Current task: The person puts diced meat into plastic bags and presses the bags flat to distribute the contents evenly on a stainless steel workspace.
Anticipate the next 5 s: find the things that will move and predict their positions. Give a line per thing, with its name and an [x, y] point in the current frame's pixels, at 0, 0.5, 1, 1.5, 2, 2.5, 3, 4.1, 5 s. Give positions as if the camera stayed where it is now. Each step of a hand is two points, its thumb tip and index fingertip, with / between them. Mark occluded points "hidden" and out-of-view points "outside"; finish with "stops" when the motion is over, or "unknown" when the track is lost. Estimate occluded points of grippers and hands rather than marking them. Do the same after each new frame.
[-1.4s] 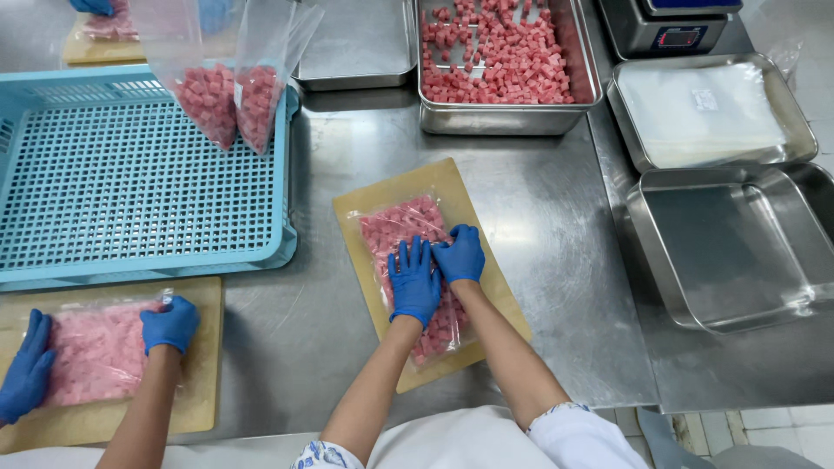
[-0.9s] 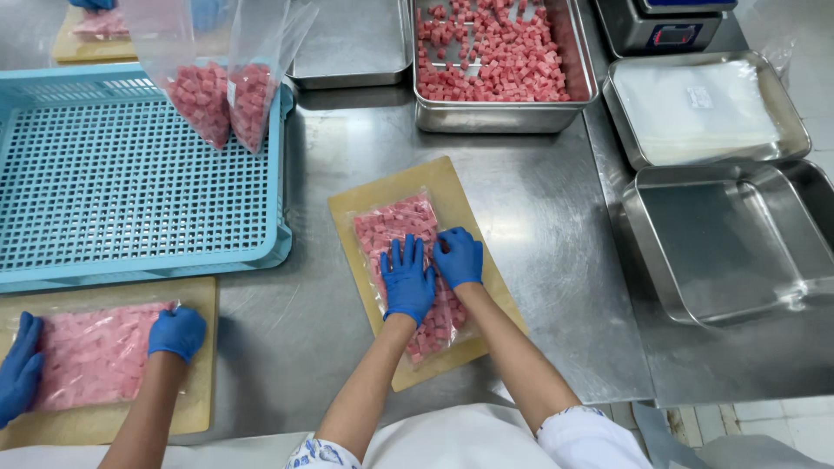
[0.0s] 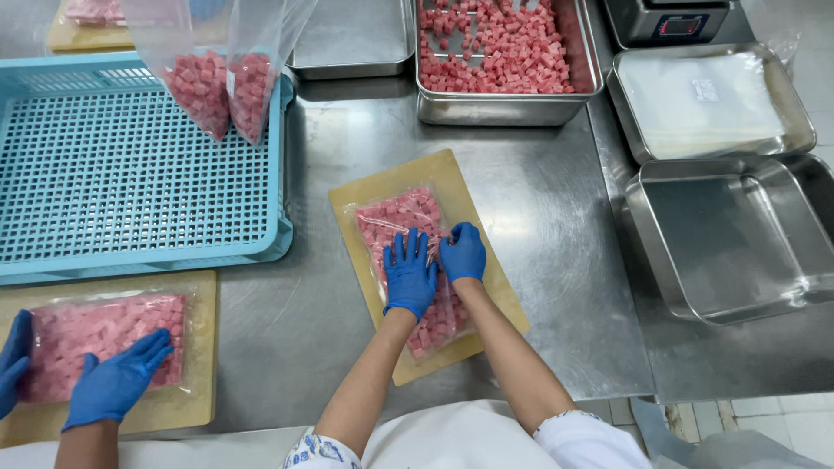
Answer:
left hand: [433, 265]/[426, 234] [434, 267]/[427, 236] [434, 266]/[434, 239] [432, 267]/[433, 240] [431, 262]/[431, 236] [430, 264]/[432, 236] [426, 275]/[433, 252] [382, 311]/[369, 287] [441, 367]/[445, 352]
right hand: [447, 240]/[453, 234] [448, 239]/[449, 239] [446, 230]/[455, 234] [444, 238]/[447, 234] [442, 229]/[448, 226] [440, 225]/[448, 224] [457, 263]/[453, 253] [496, 270]/[496, 261] [481, 370]/[479, 367]

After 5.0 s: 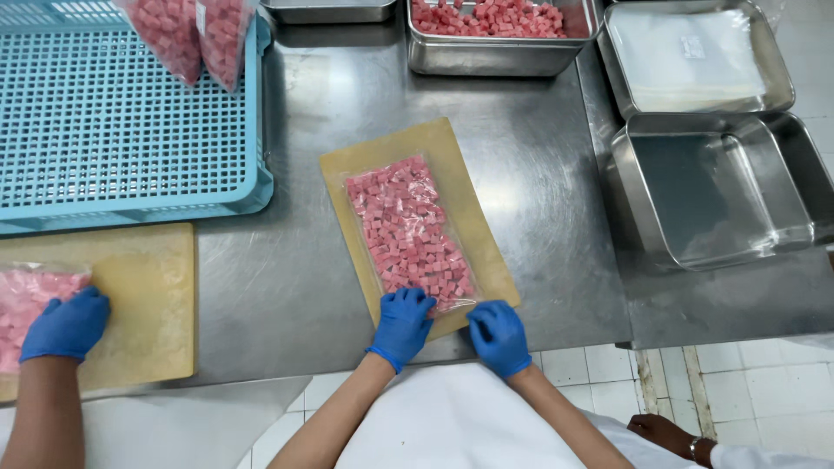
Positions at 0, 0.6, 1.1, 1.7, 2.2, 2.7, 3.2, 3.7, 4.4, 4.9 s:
left hand: [430, 320]/[434, 305] [435, 310]/[434, 308] [438, 268]/[434, 266] [422, 249]/[423, 233] [409, 257]/[407, 239] [443, 239]/[444, 223] [442, 241]/[445, 227] [441, 243]/[444, 224] stops
right hand: [469, 320]/[468, 317] [426, 309]/[436, 270] [424, 309]/[435, 275] [418, 259]/[432, 231] [415, 265]/[436, 238] [416, 263]/[436, 235] [417, 283]/[441, 247] [420, 272]/[438, 246] [416, 273]/[439, 242] [423, 269]/[444, 239]

